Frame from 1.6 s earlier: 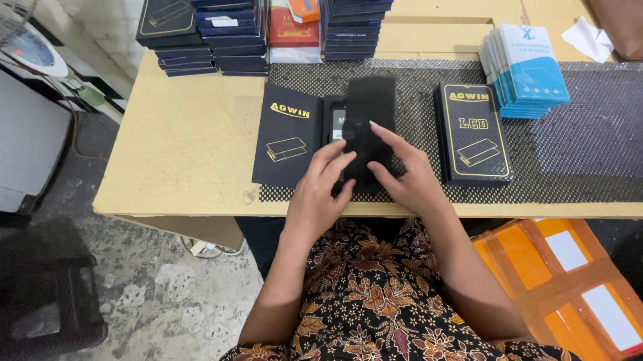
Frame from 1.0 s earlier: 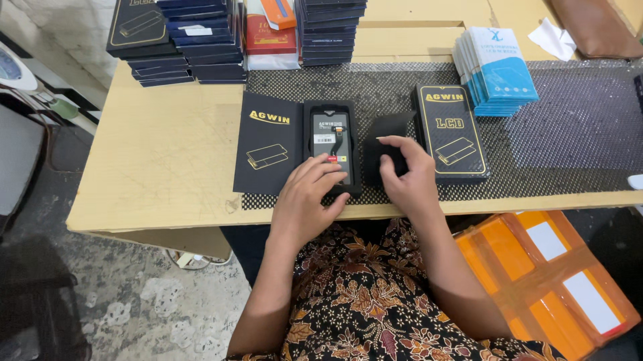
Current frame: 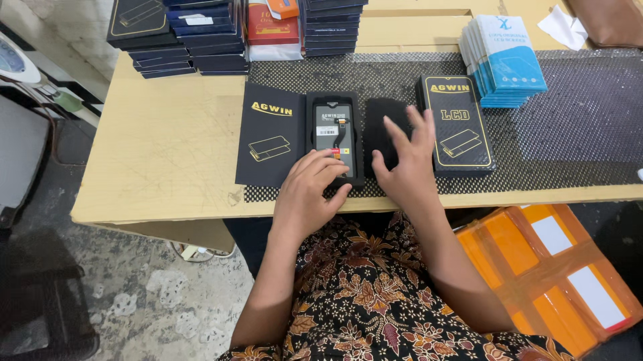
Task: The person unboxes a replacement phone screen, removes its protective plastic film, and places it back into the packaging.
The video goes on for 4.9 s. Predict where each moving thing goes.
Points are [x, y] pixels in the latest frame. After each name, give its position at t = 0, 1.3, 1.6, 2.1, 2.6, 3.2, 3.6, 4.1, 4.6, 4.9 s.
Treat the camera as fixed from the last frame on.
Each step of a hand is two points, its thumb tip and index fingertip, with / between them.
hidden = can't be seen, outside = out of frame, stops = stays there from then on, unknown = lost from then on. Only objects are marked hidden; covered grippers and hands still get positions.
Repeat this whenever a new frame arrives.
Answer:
replacement phone screen: [334, 138] [334, 138] [330, 144] [325, 142] [331, 120] [337, 137] [362, 143] [359, 134] [367, 136] [368, 133]
left hand: [348, 187]/[348, 170] [349, 187]/[343, 167] [349, 186]/[329, 142] [347, 184]/[323, 139] [337, 172]/[300, 125] [360, 177]/[365, 167] [352, 176]/[361, 154] [349, 173]/[353, 148] [355, 177]/[360, 154] [355, 175]/[360, 153]
right hand: [377, 155]/[386, 121] [347, 100]/[352, 98] [342, 98]/[352, 103] [340, 74]/[350, 86] [361, 57]/[364, 52] [379, 139]/[388, 127] [375, 156]/[381, 148] [364, 166]/[368, 161] [375, 154]/[375, 158] [366, 165]/[369, 156]

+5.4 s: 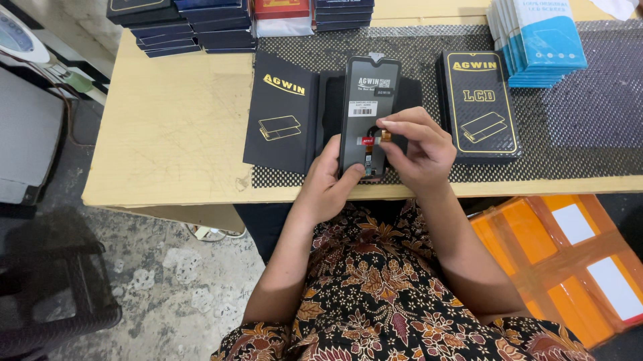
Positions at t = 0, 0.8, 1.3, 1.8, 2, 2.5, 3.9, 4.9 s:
replacement phone screen: [370, 116] [372, 118] [374, 120] [384, 130] [384, 131] [371, 119] [343, 113] [345, 114]
left hand: [362, 163]/[366, 140] [362, 164]/[368, 139] [362, 165]/[368, 139] [361, 176]/[370, 151] [362, 177]/[373, 153] [357, 164]/[366, 137] [334, 144]/[340, 115] [338, 144]/[344, 116]
right hand: [377, 142]/[384, 126] [382, 140]/[389, 130] [387, 147]/[389, 136] [402, 123]/[408, 118] [398, 115]/[410, 109] [370, 134]/[406, 81] [370, 146]/[364, 98] [370, 147]/[363, 99]

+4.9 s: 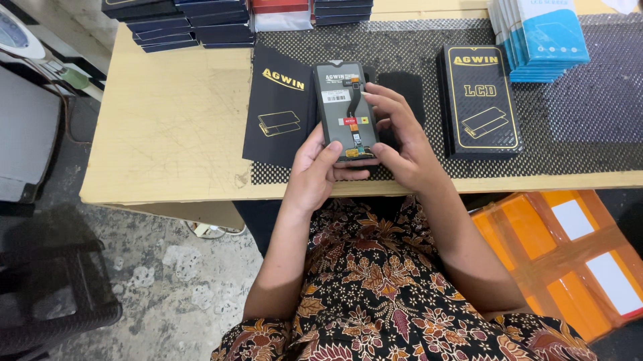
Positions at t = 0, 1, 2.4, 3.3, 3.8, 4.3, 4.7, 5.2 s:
replacement phone screen: [346, 111] [349, 104] [343, 101] [337, 109] [331, 124] [338, 132] [357, 147] [370, 158]
left hand: [339, 142]/[345, 113] [346, 147]/[349, 116] [351, 150]/[318, 95] [350, 163]/[332, 101] [339, 176]/[329, 106] [370, 222]/[335, 112] [379, 218]/[347, 115] [389, 224]/[362, 119]
right hand: [371, 145]/[364, 96] [356, 164]/[368, 96] [348, 169]/[368, 99] [356, 177]/[360, 167] [347, 193]/[346, 190] [344, 195]/[361, 143] [360, 186]/[393, 127] [381, 189]/[387, 153]

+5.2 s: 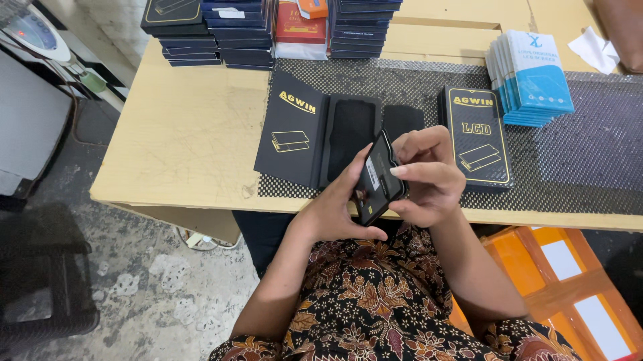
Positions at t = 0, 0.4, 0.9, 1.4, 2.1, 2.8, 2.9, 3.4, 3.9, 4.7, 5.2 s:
replacement phone screen: [380, 178] [379, 173] [378, 171] [378, 159] [402, 193] [417, 191] [417, 190] [413, 180] [418, 147] [407, 93] [401, 107]
left hand: [393, 242]/[374, 143] [389, 242]/[370, 141] [389, 241]/[368, 138] [400, 223]/[346, 131] [382, 220]/[380, 168] [422, 233]/[422, 200] [421, 231]/[421, 205] [418, 194]/[422, 183] [419, 192]/[420, 180] [399, 176]/[381, 128] [399, 194]/[395, 193]
right hand: [389, 207]/[397, 174] [392, 195]/[400, 177] [387, 186]/[389, 184] [393, 196]/[417, 136] [404, 206]/[393, 173] [412, 214]/[389, 181] [411, 211]/[386, 178] [413, 196]/[392, 154] [420, 162]/[399, 117] [409, 114]/[397, 86] [408, 129]/[395, 107]

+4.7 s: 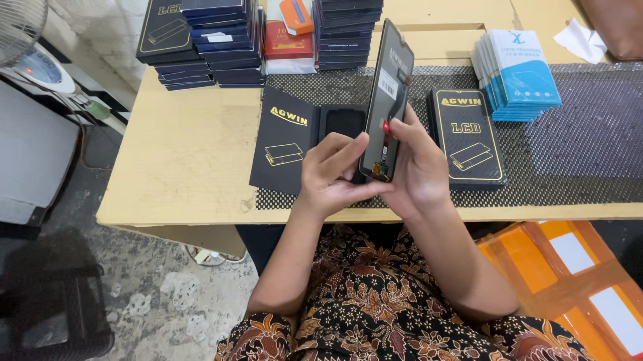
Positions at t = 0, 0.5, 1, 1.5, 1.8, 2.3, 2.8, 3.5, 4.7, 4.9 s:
replacement phone screen: [388, 102] [382, 116] [379, 149] [365, 193] [366, 194] [369, 188] [396, 143] [386, 114] [394, 144] [397, 145]
left hand: [388, 182]/[365, 138] [385, 201]/[381, 200] [395, 215]/[390, 207] [333, 171]/[332, 166] [314, 182]/[350, 154] [329, 182]/[326, 157] [377, 213]/[369, 198] [347, 160]/[355, 153] [394, 203]/[391, 181] [397, 207]/[394, 182]
right hand: [392, 122]/[378, 96] [392, 136]/[378, 116] [392, 167]/[373, 135] [381, 209]/[365, 175] [386, 207]/[373, 177] [388, 202]/[377, 174] [405, 167]/[406, 129] [392, 156]/[407, 97] [405, 85]/[411, 91] [407, 102]/[411, 112]

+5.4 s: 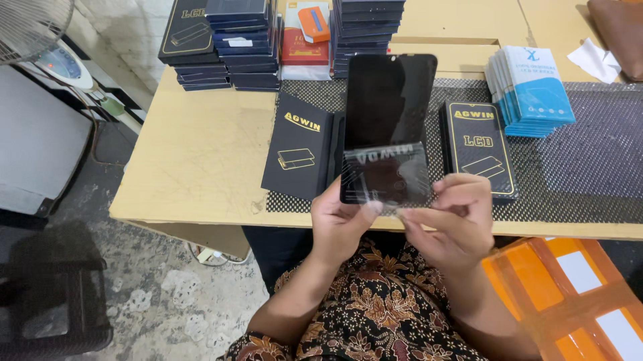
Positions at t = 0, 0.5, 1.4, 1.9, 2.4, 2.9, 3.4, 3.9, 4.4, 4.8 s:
replacement phone screen: [388, 128] [389, 135] [426, 154] [412, 137] [405, 127] [401, 119] [404, 116] [411, 122] [417, 138] [426, 148]
clear protective film: [387, 183] [404, 209] [433, 172] [411, 160] [405, 147] [399, 141] [411, 148] [424, 175] [424, 201] [425, 217]
left hand: [389, 199]/[384, 178] [379, 213]/[377, 194] [365, 202]/[377, 193] [355, 170]/[361, 150] [362, 173]/[342, 120] [351, 157]/[322, 116] [345, 149]/[313, 109] [344, 158]/[312, 120] [343, 171]/[311, 135] [343, 178]/[312, 118]
right hand: [402, 214]/[406, 215] [439, 232]/[447, 244] [539, 148]/[543, 143] [498, 148]/[498, 153] [486, 143]/[488, 144] [482, 145]/[483, 149] [494, 155]/[491, 153] [490, 182]/[486, 181] [497, 201]/[489, 207] [502, 225]/[498, 225]

